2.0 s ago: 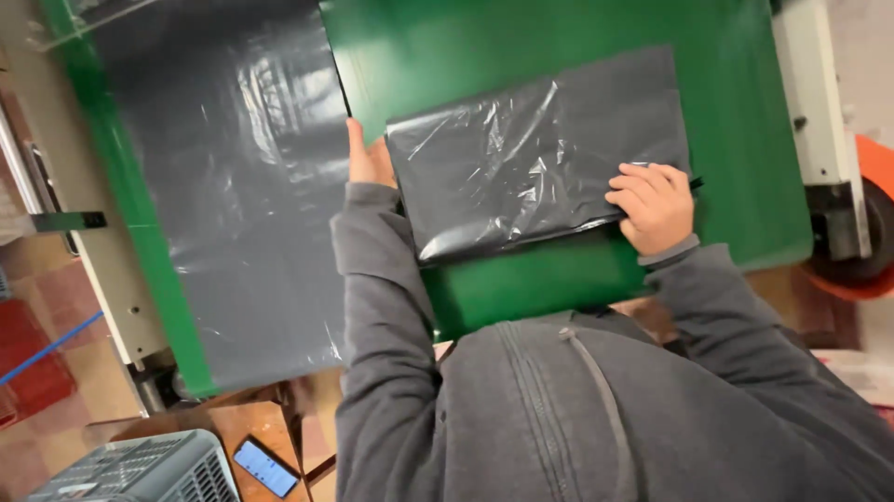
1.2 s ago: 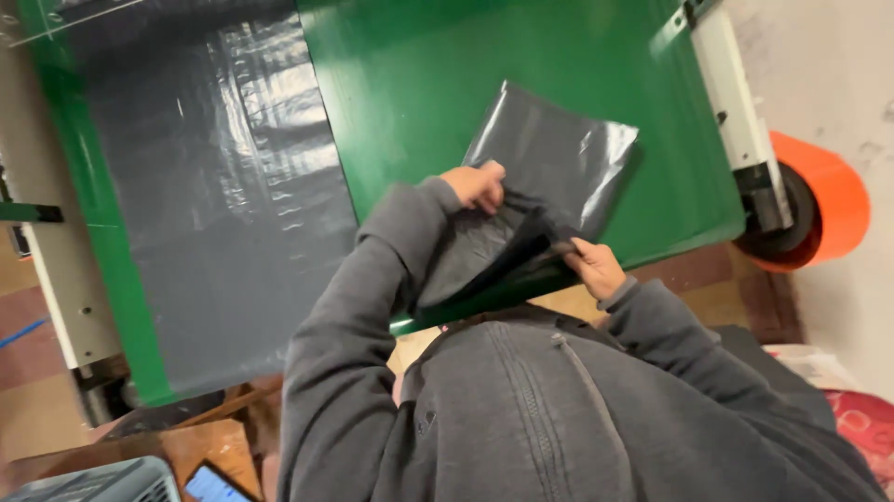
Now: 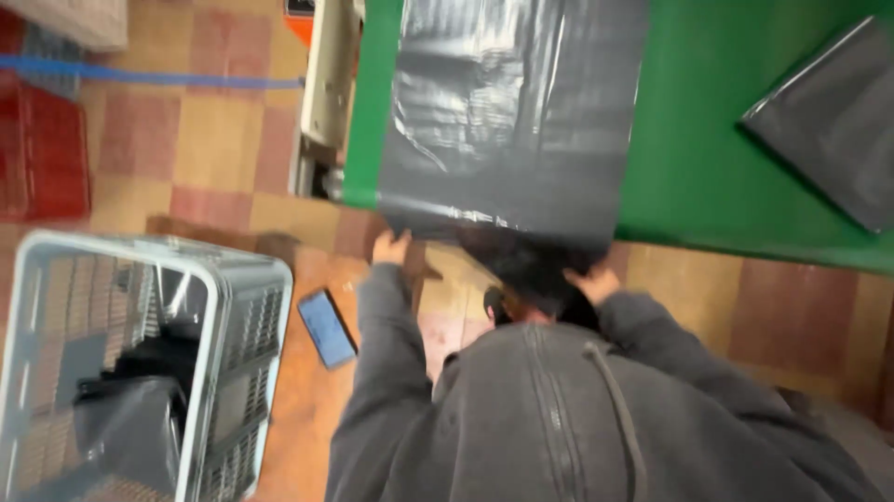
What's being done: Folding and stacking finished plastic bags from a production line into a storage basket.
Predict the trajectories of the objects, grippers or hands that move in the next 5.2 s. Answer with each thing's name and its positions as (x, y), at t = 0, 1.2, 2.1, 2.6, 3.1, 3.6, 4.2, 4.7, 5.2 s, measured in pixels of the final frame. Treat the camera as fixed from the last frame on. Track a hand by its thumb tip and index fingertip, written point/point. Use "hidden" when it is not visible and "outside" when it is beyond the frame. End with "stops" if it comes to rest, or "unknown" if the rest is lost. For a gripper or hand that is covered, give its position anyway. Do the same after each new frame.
black plastic bag stack: (831, 123) (831, 123) (831, 123) (831, 123) (831, 123) (831, 123) hidden hidden (719, 158)
black plastic bag stack: (510, 125) (526, 63) (522, 63) (547, 83) (596, 141) (602, 129) (822, 124) (765, 121) (719, 143)
left hand: (410, 227)/(404, 229) (417, 41)/(406, 18) outside (451, 168)/(444, 142) (553, 80)/(552, 124) (570, 97)/(546, 84) (771, 62)/(733, 65) (746, 115)/(733, 42) (703, 95)/(688, 96)
right hand: (565, 266)/(582, 259) outside (627, 62)/(622, 46) (580, 152)/(571, 120) (609, 197)/(598, 200) (620, 180)/(619, 186) outside (740, 160)/(825, 106) (701, 179)/(752, 115)

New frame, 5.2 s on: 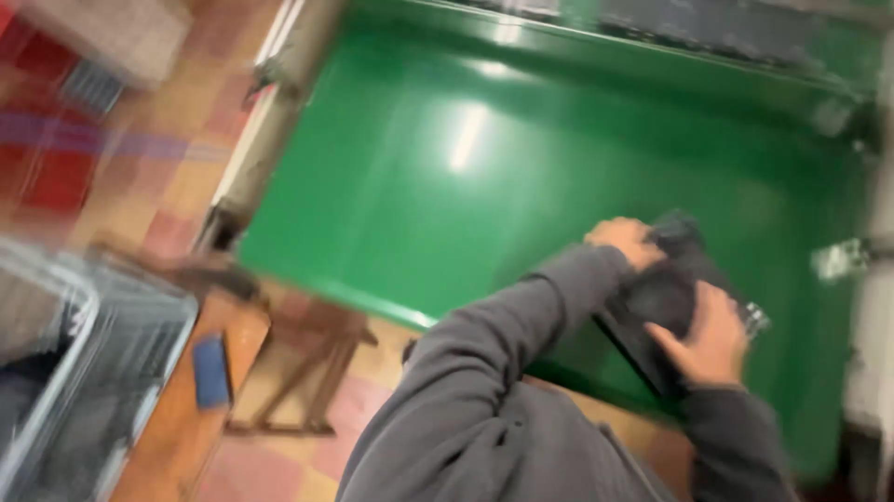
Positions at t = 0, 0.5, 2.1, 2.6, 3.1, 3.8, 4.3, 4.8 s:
black plastic bag stack: (673, 310) (440, 298) (86, 280) hidden hidden hidden hidden hidden
black plastic bag stack: (673, 300) (384, 303) (113, 279) (113, 279) hidden hidden hidden hidden
black plastic bag stack: hidden hidden hidden hidden outside outside outside (649, 357)
left hand: (666, 257)/(656, 252) (261, 313)/(272, 285) (342, 320)/(345, 282) (504, 349)/(525, 313) (499, 427)/(519, 422) (494, 396)/(499, 362) (517, 353)/(531, 343) (546, 426)/(556, 417)
right hand: (652, 327)/(703, 287) (457, 292)/(466, 280) (329, 297)/(331, 277) (497, 333)/(508, 301) (497, 366)/(511, 341) (534, 374)/(549, 363) (577, 405)/(602, 396) outside

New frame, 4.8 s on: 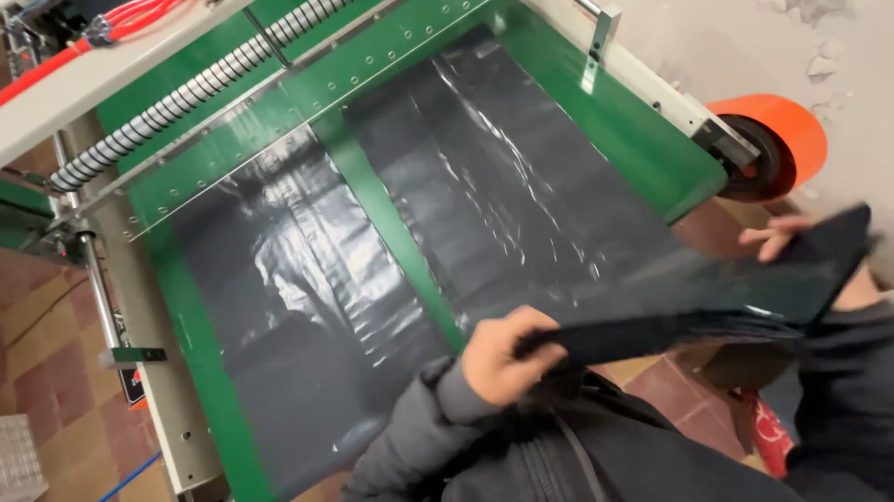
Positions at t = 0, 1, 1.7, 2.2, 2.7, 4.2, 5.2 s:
black plastic bag stack: (559, 237) (483, 160) (487, 183) (497, 199) (520, 208) (575, 174) (575, 174)
black plastic bag stack: (300, 300) (300, 300) (300, 300) (300, 300) (300, 300) (351, 320) (347, 273)
left hand: (560, 347)/(557, 334) (399, 199)/(386, 218) (451, 157)/(456, 153) (377, 194)/(391, 195) (494, 290)/(487, 292) (351, 498)/(352, 489) (218, 315)/(220, 308)
right hand: (800, 235)/(767, 224) (500, 26)/(508, 22) (480, 58)/(470, 41) (604, 189)/(583, 186) (532, 280)/(505, 247) (489, 424)/(513, 414) (357, 136)/(347, 169)

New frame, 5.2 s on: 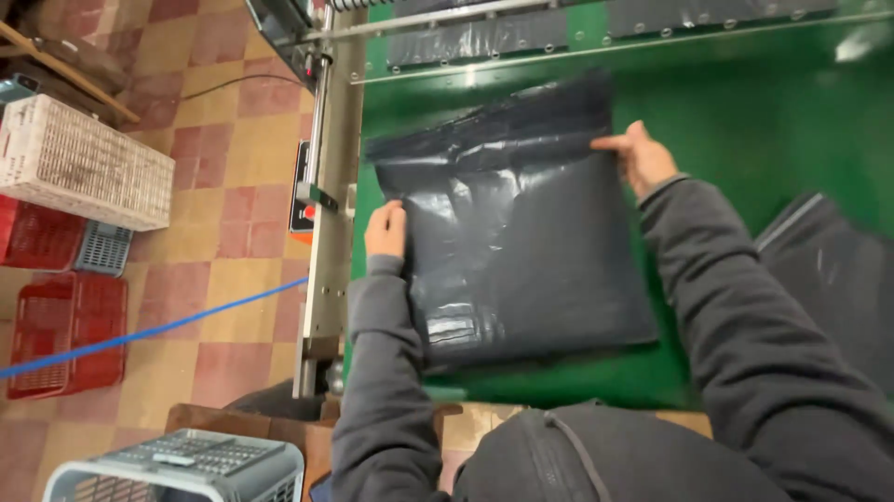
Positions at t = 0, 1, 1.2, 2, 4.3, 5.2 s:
black plastic bag stack: (831, 286) (831, 286) (831, 286) (831, 286) (620, 354) (148, 492)
black plastic bag stack: (510, 230) (525, 246) (504, 246) (538, 292) (579, 390) (129, 500)
left hand: (397, 211)/(399, 203) (439, 198)/(462, 190) (354, 203)/(402, 203) (505, 372)/(497, 360) (534, 405)/(533, 381) outside
right hand: (637, 121)/(595, 145) (582, 159)/(574, 150) (603, 274)/(600, 271) (519, 376)/(507, 361) (654, 365)/(644, 332) (141, 482)/(146, 464)

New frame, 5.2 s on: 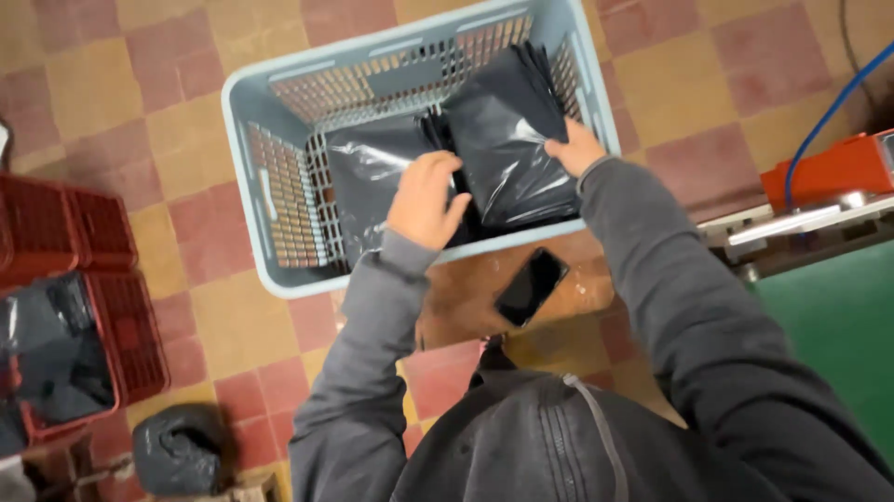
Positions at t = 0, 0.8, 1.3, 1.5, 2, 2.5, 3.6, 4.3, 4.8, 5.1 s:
black plastic bag stack: (511, 142) (477, 147) hidden hidden hidden hidden hidden hidden hidden hidden
black plastic bag stack: (508, 137) (479, 143) hidden hidden hidden hidden hidden hidden hidden hidden
left hand: (468, 193)/(460, 163) (482, 185)/(480, 117) (498, 133)/(493, 106) (667, 339)/(685, 328) outside outside outside outside outside outside
right hand: (542, 142)/(548, 128) (496, 197)/(489, 180) (743, 484)/(755, 470) outside outside outside outside outside outside outside

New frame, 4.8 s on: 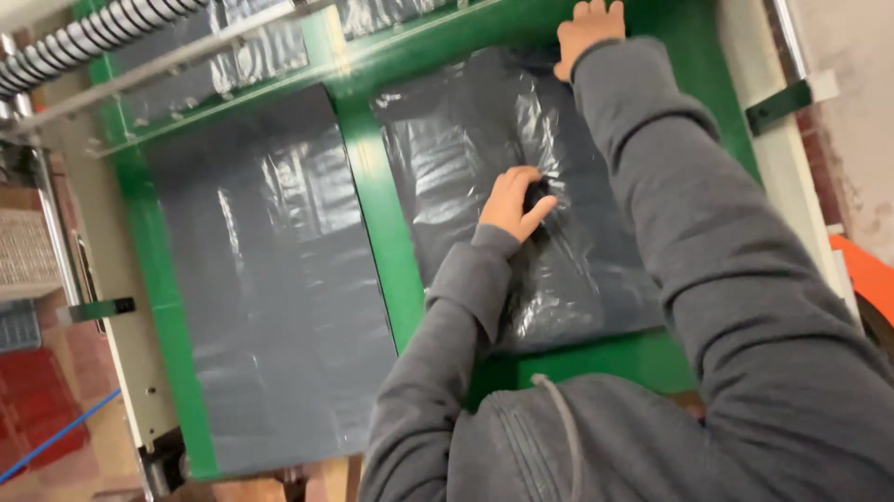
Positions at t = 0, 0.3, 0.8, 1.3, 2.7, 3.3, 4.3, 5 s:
black plastic bag stack: (524, 202) (534, 241) (542, 329) (559, 323) (633, 271) stops
black plastic bag stack: (272, 279) (272, 279) (272, 279) (272, 279) (272, 279) (331, 365) (339, 301) (328, 273)
left hand: (552, 199)/(542, 179) (544, 238)/(543, 213) (384, 257)/(458, 267) (460, 355)/(442, 324) outside (331, 484)/(330, 478) (234, 324)/(225, 311) (296, 295)/(279, 279)
right hand: (555, 67)/(569, 34) (566, 97)/(584, 60) (659, 373)/(649, 375) (667, 395)/(660, 383) (522, 483)/(526, 449) (462, 472)/(486, 462) (385, 239)/(369, 229) (336, 147)/(337, 121)

